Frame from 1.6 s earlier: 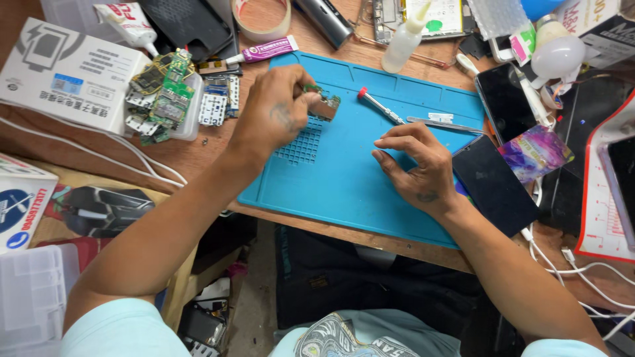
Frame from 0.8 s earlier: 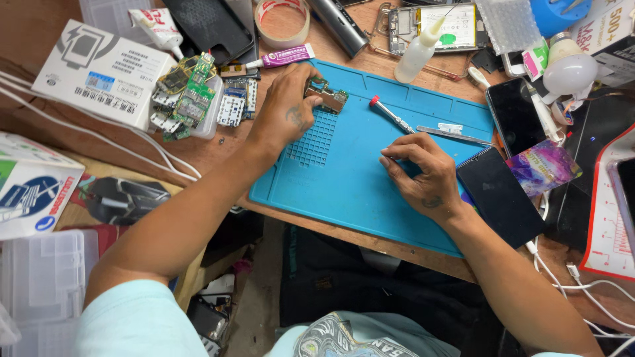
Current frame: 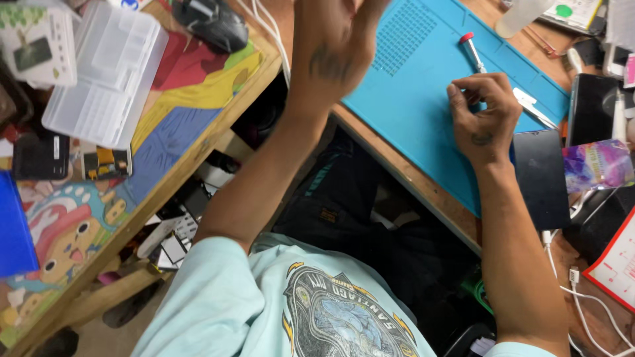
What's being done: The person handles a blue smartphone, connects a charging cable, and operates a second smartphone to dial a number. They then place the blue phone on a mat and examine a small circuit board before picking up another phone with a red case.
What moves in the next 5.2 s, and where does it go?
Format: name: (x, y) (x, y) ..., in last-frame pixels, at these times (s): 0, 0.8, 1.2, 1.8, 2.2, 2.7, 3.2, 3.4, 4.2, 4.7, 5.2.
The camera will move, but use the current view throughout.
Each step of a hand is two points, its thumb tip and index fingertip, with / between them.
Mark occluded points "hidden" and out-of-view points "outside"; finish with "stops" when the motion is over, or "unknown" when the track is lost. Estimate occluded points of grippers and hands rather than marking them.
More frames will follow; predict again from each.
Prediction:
bubble wrap pouch: (623, 22) (623, 22) (623, 22) (623, 22) (623, 22) (623, 22) (623, 22) (623, 22) (623, 22) (623, 22) outside
left hand: (389, 4)/(380, 7) (269, 76)/(266, 75) (269, 74)/(266, 73) (280, 68)/(277, 64) (283, 81)/(280, 71) (312, 119)/(310, 116) (495, 123)/(525, 113) (466, 85)/(484, 79) (447, 72)/(460, 71) (446, 73)/(457, 73) (445, 76)/(455, 77)
right hand: (453, 90)/(458, 89) (456, 88)/(460, 86) (452, 83)/(460, 81) (445, 99)/(450, 94) (446, 104)/(452, 97) (440, 104)/(448, 95) (436, 119)/(455, 98) (438, 116)/(450, 94) (523, 83)/(536, 76) (625, 60)/outside outside

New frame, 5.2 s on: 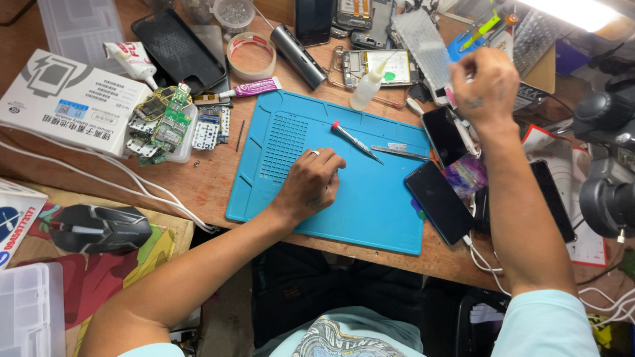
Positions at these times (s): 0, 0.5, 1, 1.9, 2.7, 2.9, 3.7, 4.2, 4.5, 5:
bubble wrap pouch: (425, 50) (453, 32) (497, 86) (469, 139) stops
white and silver iPhone: (440, 91) (440, 91) (440, 91) (438, 63) (428, 72) (437, 67) (481, 54) (421, 51) (400, 60) (393, 63)
right hand: (454, 72)/(464, 71) (481, 61)/(482, 51) (522, 133)/(517, 122) (429, 81)/(447, 56) (439, 97)/(447, 78) (453, 86)/(458, 80) (508, 63)/(511, 61) (435, 63)/(438, 62) (404, 79)/(408, 73) (394, 99)/(393, 81)

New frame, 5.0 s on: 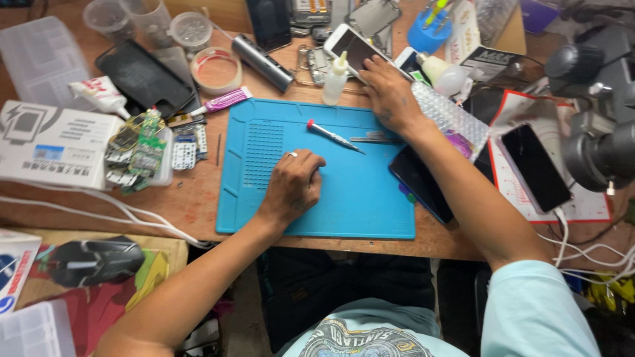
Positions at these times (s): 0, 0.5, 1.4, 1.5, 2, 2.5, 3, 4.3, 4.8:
black phone case: (145, 78) (145, 78) (145, 78) (145, 78) (134, 69) (176, 29) (232, 71) (247, 85) (247, 85)
red-cased smartphone: hidden hidden hidden hidden hidden (111, 83) (111, 83) (117, 52) (325, 106)
right hand: (365, 89)/(362, 71) (370, 96)/(385, 60) (308, 106)/(311, 95) (255, 117)/(248, 102) (183, 98)/(170, 100) (229, 37)/(218, 35) (252, 110)/(247, 100) (132, 48)/(124, 25) (362, 87)/(371, 45)

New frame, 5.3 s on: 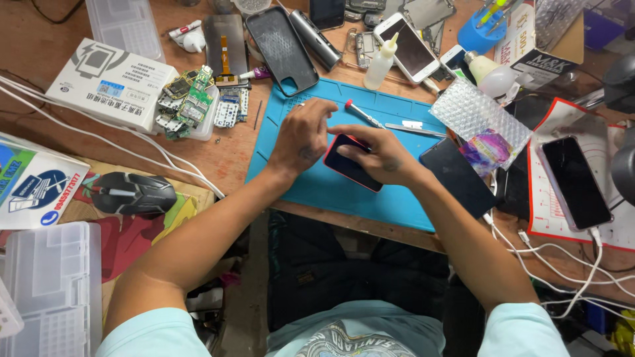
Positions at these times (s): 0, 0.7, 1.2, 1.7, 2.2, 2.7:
left hand: (326, 114)/(333, 109) (344, 170)/(337, 133) (338, 187)/(327, 146) (351, 188)/(329, 154) (364, 192)/(341, 149) (363, 191)/(344, 141)
right hand: (342, 153)/(332, 133) (363, 175)/(364, 145) (357, 187)/(347, 138) (379, 117)/(381, 107) (374, 135)/(383, 117) (375, 131)/(376, 124)

